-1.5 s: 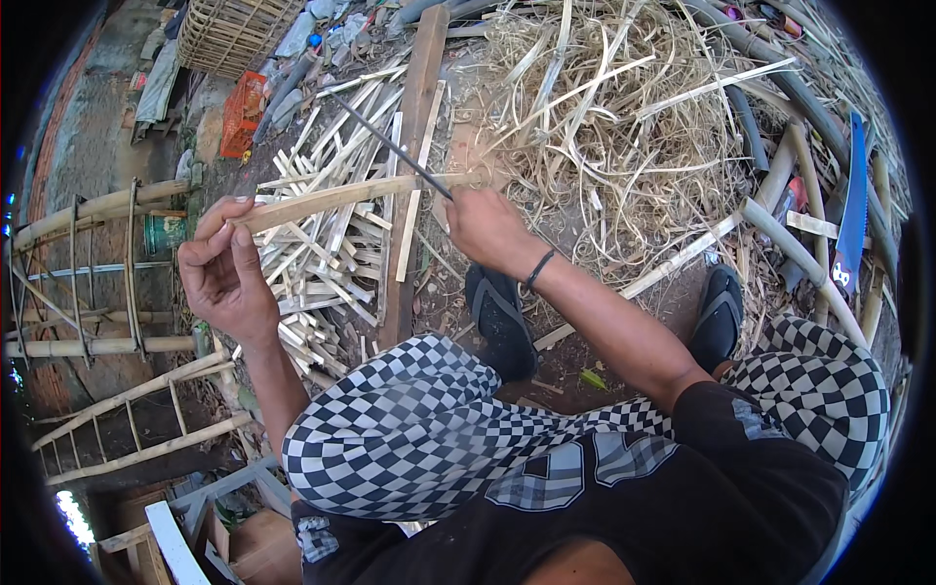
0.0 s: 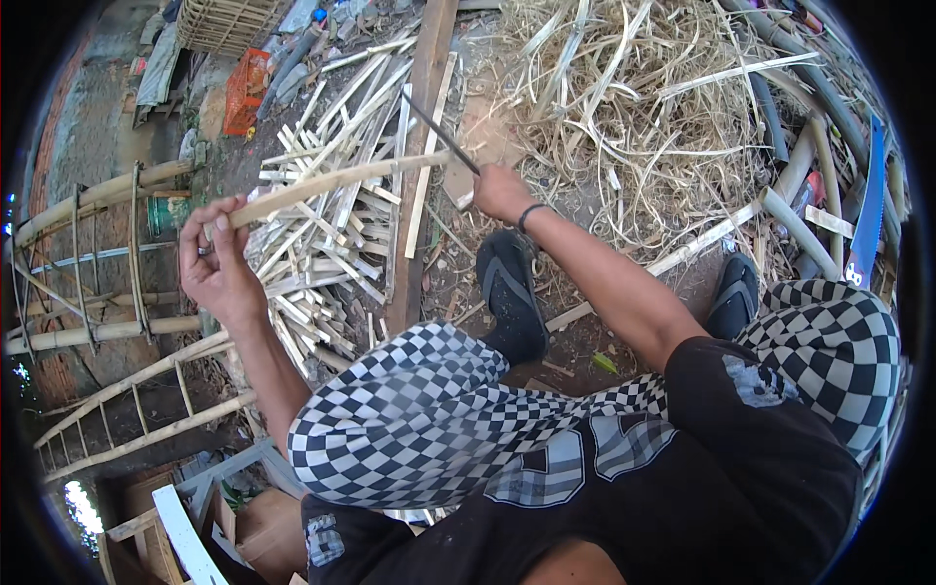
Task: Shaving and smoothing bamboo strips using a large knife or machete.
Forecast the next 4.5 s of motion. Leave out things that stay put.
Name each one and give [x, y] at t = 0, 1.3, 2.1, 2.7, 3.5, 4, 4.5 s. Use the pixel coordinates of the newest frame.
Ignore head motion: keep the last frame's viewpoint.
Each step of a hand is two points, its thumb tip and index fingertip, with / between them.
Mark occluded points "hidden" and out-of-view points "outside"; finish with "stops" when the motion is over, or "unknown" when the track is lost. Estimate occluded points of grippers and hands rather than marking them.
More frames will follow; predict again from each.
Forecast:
large machete with dark blade: [453, 146] [408, 98] [216, 103] outside outside outside outside
flat bamboo strip: [345, 177] [319, 187] [317, 147] outside [355, 75] [391, 96] [393, 81]
left hand: [217, 213]/[212, 204] [236, 166]/[234, 146] [274, 89]/[271, 76] outside [345, 23]/[343, 9] [411, 68]/[399, 16] [420, 64]/[390, 35]
right hand: [463, 174]/[467, 176] [405, 121]/[430, 136] [224, 168]/[266, 176] outside [349, 25]/[350, 23] [369, 10]/outside [394, 35]/[391, 17]

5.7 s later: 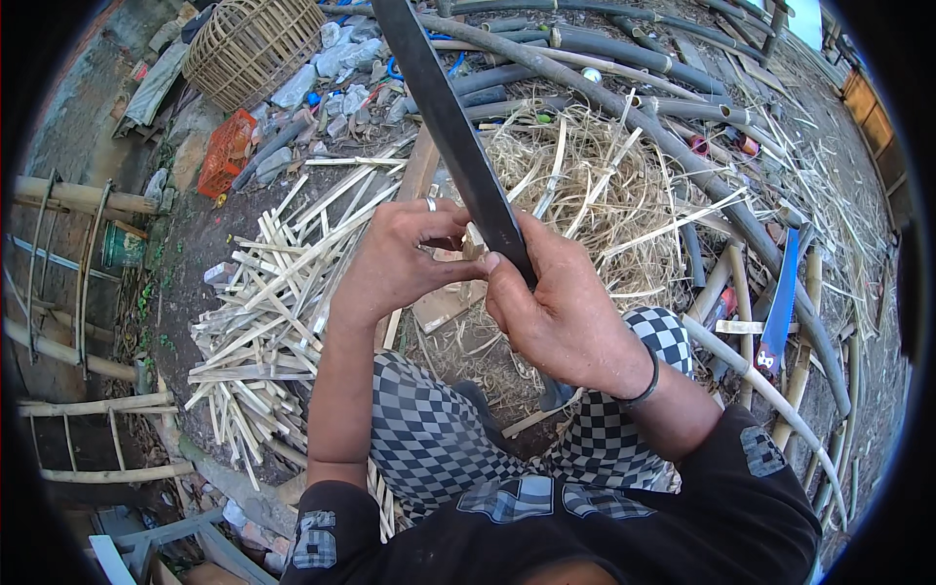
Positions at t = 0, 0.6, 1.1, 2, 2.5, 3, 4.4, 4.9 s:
large machete with dark blade: [480, 190] [477, 184] [481, 183] [470, 184] [482, 179] [467, 187] [448, 172] [434, 180]
flat bamboo strip: [472, 249] [472, 248] [475, 242] [466, 233] [475, 232] [468, 228] [463, 219] [438, 258]
left hand: [487, 264]/[478, 213] [491, 256]/[489, 207] [484, 255]/[475, 204] [469, 251]/[463, 202] [475, 246]/[465, 212] [470, 239]/[467, 199] [469, 237]/[456, 203] [453, 220]/[435, 190]
right hand: [498, 260]/[483, 232] [495, 257]/[501, 204] [498, 260]/[502, 212] [491, 255]/[483, 211] [489, 235]/[484, 187] [490, 250]/[482, 200] [485, 250]/[478, 185] [470, 246]/[447, 200]

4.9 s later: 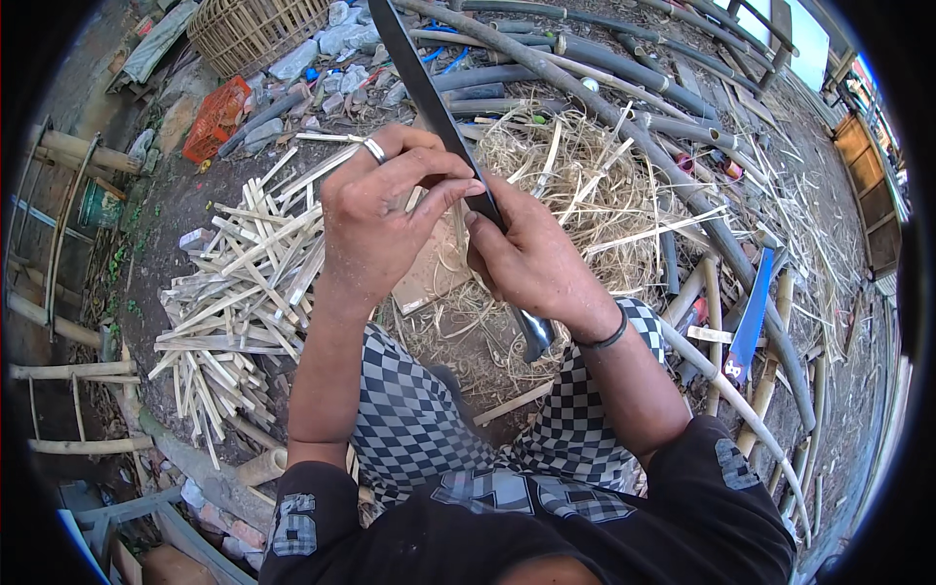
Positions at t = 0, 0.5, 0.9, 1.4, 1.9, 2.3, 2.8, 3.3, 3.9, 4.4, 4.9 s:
large machete with dark blade: [456, 149] [460, 157] [451, 139] [464, 155] [449, 135] [429, 170] [406, 194] [398, 216] [384, 209] [379, 207] [385, 215]
flat bamboo strip: [456, 219] [458, 218] [468, 224] [468, 225] [430, 220] [415, 220] [388, 199] [390, 226] [385, 223] [383, 221] [378, 224]
left hand: [474, 186]/[463, 154] [460, 178]/[453, 162] [467, 174]/[463, 160] [467, 175]/[463, 161] [436, 151]/[431, 143] [411, 149]/[397, 136] [389, 131]/[381, 109] [385, 153]/[355, 159] [357, 151]/[329, 159] [344, 153]/[324, 163] [345, 154]/[328, 164]
right hand: [483, 215]/[464, 171] [474, 213]/[460, 177] [496, 205]/[481, 162] [494, 219]/[468, 178] [487, 177]/[456, 140] [449, 204]/[428, 180] [402, 243]/[407, 217] [413, 252]/[421, 244] [420, 242]/[425, 223] [419, 237]/[416, 211] [418, 251]/[421, 238]

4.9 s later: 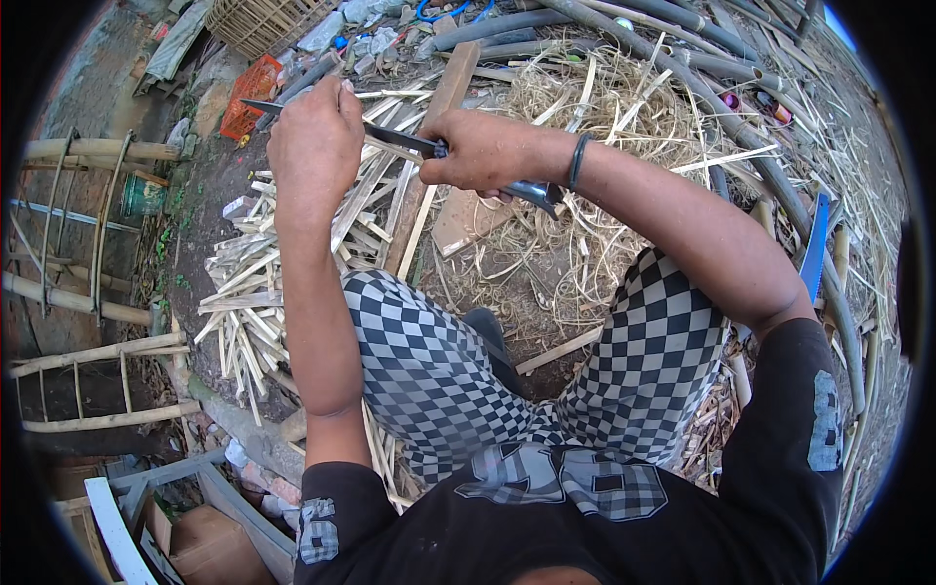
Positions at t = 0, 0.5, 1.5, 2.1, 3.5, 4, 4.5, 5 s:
large machete with dark blade: [398, 139] [399, 140] [431, 149] [450, 160] [448, 167] [459, 177] [475, 181] [476, 181]
flat bamboo strip: [392, 149] [402, 152] [410, 150] [413, 157] [409, 159] [406, 164] stops
left hand: [349, 83]/[337, 97] [354, 82]/[344, 96] [357, 78]/[346, 93] [357, 82]/[344, 93] [357, 86]/[342, 99] [351, 95]/[335, 110] [359, 100]/[344, 112] [353, 106]/[338, 117]
right hand: [434, 171]/[440, 161] [452, 158]/[452, 141] [473, 173]/[478, 164] [479, 184]/[487, 182] [483, 190]/[488, 187] [489, 196]/[496, 186] [485, 201]/[492, 201] [501, 196]/[504, 186]

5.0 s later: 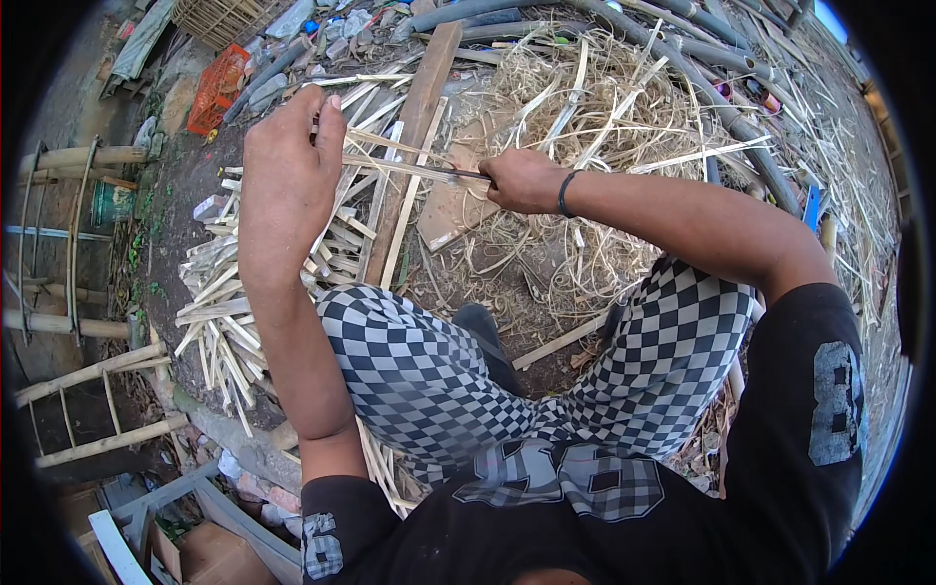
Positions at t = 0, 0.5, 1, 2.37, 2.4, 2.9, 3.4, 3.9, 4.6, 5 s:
large machete with dark blade: [465, 173] [494, 183] [501, 182] [556, 196] [557, 195] [548, 175] [509, 86] [524, 8] [531, 41] [517, 71]
flat bamboo strip: [395, 167] [408, 166] [404, 170] [409, 173] [408, 173] [376, 183] [390, 153] [408, 160] [471, 149] [502, 173]
left hand: [338, 95]/[318, 109] [356, 98]/[332, 123] [339, 102]/[318, 128] [326, 92]/[311, 107] [328, 91]/[314, 105] [305, 78]/[286, 93] [358, 83]/[323, 49] [392, 99]/[392, 79] [479, 157]/[463, 137] [503, 183]/[485, 138]
right hand: [493, 189]/[494, 177] [520, 204]/[534, 201] [534, 191]/[540, 186] [580, 218]/[596, 216] [582, 217]/[597, 215] [581, 188]/[599, 181] [525, 108]/[543, 120] [525, 22]/[525, 45] [543, 132]/[513, 75] [536, 174]/[510, 127]

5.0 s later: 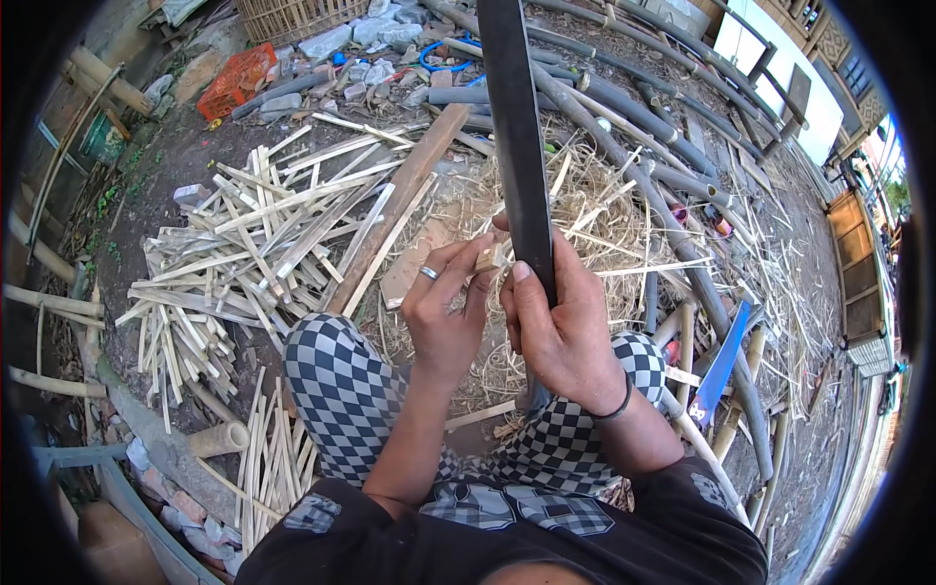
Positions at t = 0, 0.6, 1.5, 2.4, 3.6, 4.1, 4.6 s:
large machete with dark blade: [526, 190] [495, 198] [494, 204] [501, 215] [510, 217] stops
flat bamboo strip: [487, 259] [474, 261] [474, 266] [487, 275] [495, 276] stops
left hand: [484, 266]/[483, 230] [472, 271]/[463, 238] [471, 274]/[469, 240] [486, 281]/[484, 243] [488, 283]/[488, 250] stops
right hand: [519, 267]/[508, 228] [502, 283]/[492, 242] [502, 287]/[500, 255] [522, 294]/[505, 252] [528, 300]/[529, 260] [528, 303]/[530, 259] [531, 306]/[522, 261]

